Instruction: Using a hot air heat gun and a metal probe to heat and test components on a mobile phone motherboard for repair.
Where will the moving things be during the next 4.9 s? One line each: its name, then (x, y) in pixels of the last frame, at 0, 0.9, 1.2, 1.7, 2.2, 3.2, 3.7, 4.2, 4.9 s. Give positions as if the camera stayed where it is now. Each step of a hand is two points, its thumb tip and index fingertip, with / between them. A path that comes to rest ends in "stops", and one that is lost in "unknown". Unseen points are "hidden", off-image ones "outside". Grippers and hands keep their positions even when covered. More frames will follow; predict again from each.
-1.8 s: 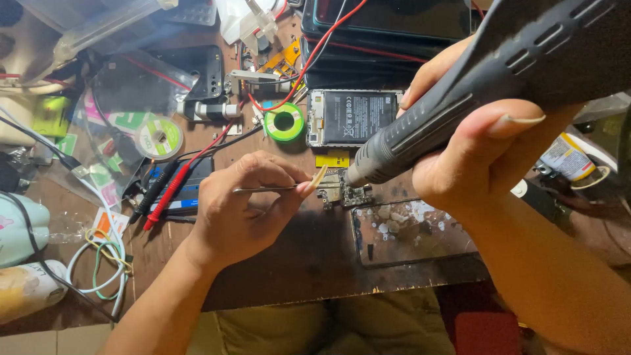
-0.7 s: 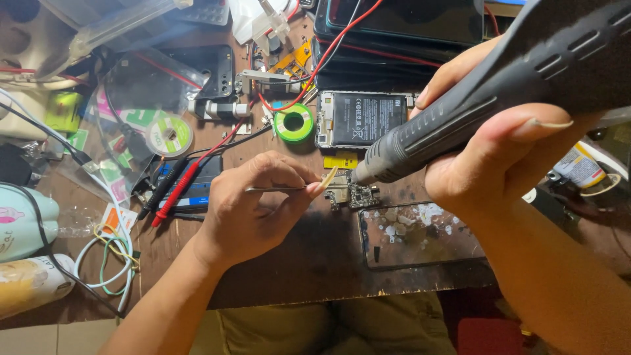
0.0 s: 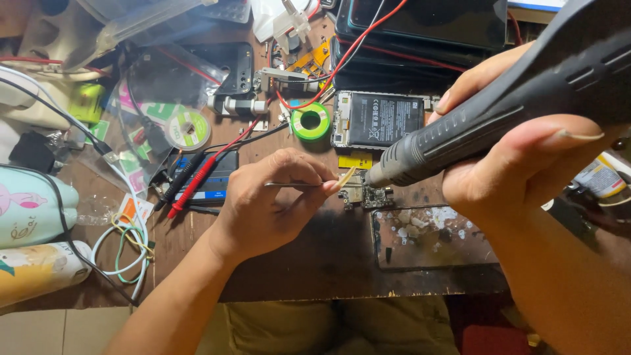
black hot air gun: (517, 94) (524, 87) (521, 90) (529, 82) (532, 81) (529, 82) (526, 83) (532, 80) (520, 92)
right hand: (547, 118)/(533, 92) (577, 101)/(577, 30) (558, 105)/(586, 28) (574, 100)/(547, 76) (582, 100)/(547, 80) (574, 96)/(555, 71) (573, 99)/(546, 73) (565, 79)/(465, 116) (555, 109)/(550, 65)

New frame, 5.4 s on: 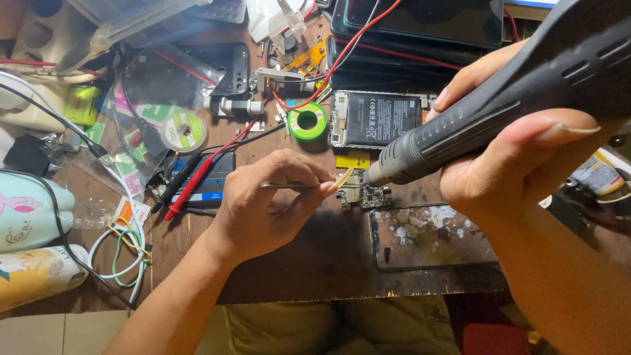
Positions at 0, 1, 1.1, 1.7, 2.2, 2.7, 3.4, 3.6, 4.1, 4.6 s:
right hand: (546, 110)/(547, 63) (545, 103)/(544, 49) (555, 109)/(573, 38) (544, 106)/(536, 60) (545, 108)/(535, 69) (550, 98)/(573, 33) (555, 108)/(577, 28) (550, 104)/(551, 44) (550, 104)/(578, 30) (555, 102)/(558, 35)

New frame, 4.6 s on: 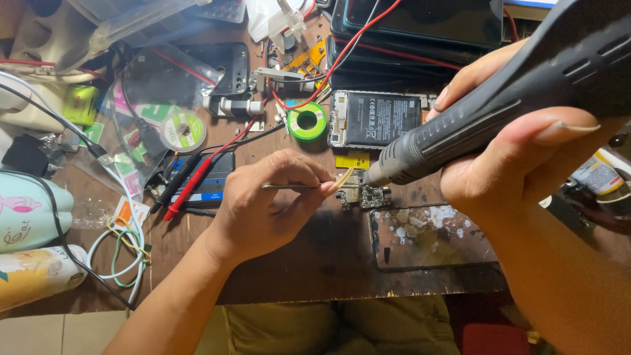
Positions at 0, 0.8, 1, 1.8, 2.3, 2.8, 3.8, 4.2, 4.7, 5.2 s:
right hand: (555, 102)/(558, 35) (540, 102)/(537, 47) (551, 102)/(572, 41) (547, 114)/(554, 63) (538, 113)/(514, 95) (541, 109)/(578, 39) (541, 101)/(553, 65) (547, 102)/(554, 62) (542, 104)/(546, 71) (550, 108)/(532, 83)

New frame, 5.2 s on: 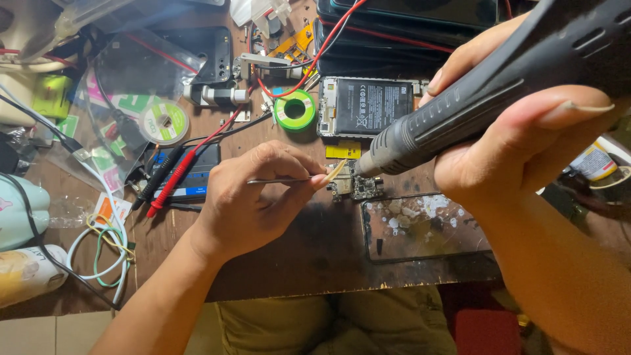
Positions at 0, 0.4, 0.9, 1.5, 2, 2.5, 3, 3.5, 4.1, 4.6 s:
metal tweezers: (302, 179) (302, 180) (303, 180) (303, 180) (294, 180) (292, 176) (291, 181) (282, 179) (283, 181) (293, 183)
left hand: (321, 177)/(302, 181) (321, 179)/(302, 180) (321, 180)/(302, 181) (321, 179)/(302, 179) (313, 174)/(296, 180) (297, 171)/(289, 173) (296, 182)/(291, 179) (279, 178)/(279, 169) (301, 182)/(281, 174) (318, 185)/(297, 178)
right hand: (553, 89)/(531, 63) (555, 88)/(561, 33) (553, 86)/(547, 46) (553, 87)/(552, 37) (559, 86)/(539, 57) (555, 88)/(626, 3) (561, 96)/(602, 33) (564, 93)/(622, 10) (573, 94)/(588, 20) (563, 76)/outside

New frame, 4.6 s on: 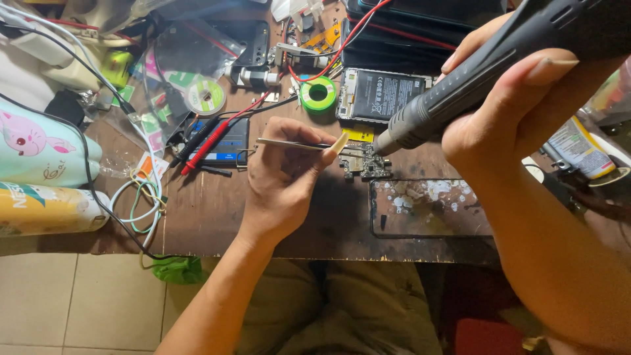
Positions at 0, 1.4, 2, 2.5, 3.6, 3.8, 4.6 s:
right hand: (543, 57)/outside (532, 57)/(538, 31) (539, 62)/(554, 18) (542, 62)/(554, 18) (544, 66)/(571, 16) (538, 63)/(540, 25) (538, 62)/(539, 25)

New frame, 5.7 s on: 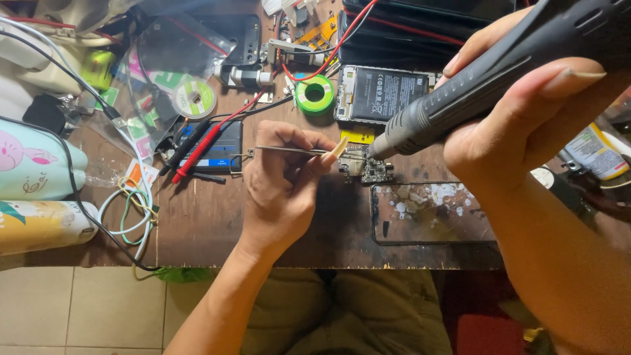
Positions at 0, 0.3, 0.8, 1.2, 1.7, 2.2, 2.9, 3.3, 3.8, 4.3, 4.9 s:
right hand: (566, 64)/(618, 1) (561, 64)/outside (569, 62)/(577, 10) (563, 67)/(595, 7) (572, 62)/outside (565, 64)/outside (562, 66)/outside (571, 62)/(560, 23) (567, 64)/(546, 41) (570, 65)/(555, 34) (573, 63)/outside

